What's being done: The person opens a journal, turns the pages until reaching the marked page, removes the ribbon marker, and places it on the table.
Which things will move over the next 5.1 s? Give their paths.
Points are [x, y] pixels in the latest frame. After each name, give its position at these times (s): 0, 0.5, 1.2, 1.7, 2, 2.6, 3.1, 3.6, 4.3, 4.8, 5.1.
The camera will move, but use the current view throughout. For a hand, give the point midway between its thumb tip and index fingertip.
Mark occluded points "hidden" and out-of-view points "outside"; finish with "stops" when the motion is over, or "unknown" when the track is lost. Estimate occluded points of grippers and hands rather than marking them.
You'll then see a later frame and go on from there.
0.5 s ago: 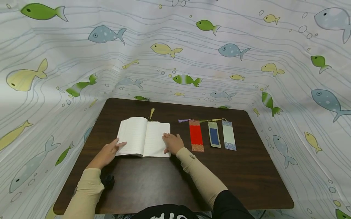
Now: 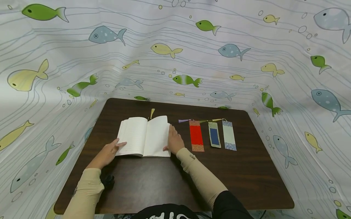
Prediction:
right hand: [162, 138] [142, 139] [142, 149] [161, 147] [160, 146] [152, 137] [135, 152] [144, 148] [160, 145] [155, 135] [141, 140]

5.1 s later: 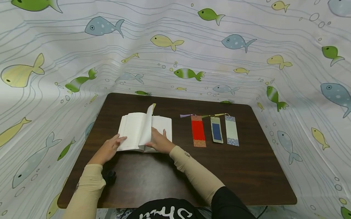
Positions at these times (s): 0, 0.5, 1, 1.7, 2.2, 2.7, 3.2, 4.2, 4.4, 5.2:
journal with white lined pages: [145, 133] [145, 132] [145, 133] [146, 133] [146, 134] [145, 133] [145, 133] [145, 133] [146, 132] [160, 131]
cream bookmark with yellow tassel: [154, 106] [154, 106] [154, 106] [154, 106] [154, 106] [154, 106] [152, 133] [180, 132] stops
left hand: [120, 139] [116, 135] [120, 140] [120, 140] [119, 140] [119, 136] [119, 138] [120, 138] [119, 138] [157, 133]
right hand: [142, 136] [132, 148] [149, 144] [163, 137] [148, 128] [132, 143] [155, 129] [180, 134] [180, 136] [186, 122]

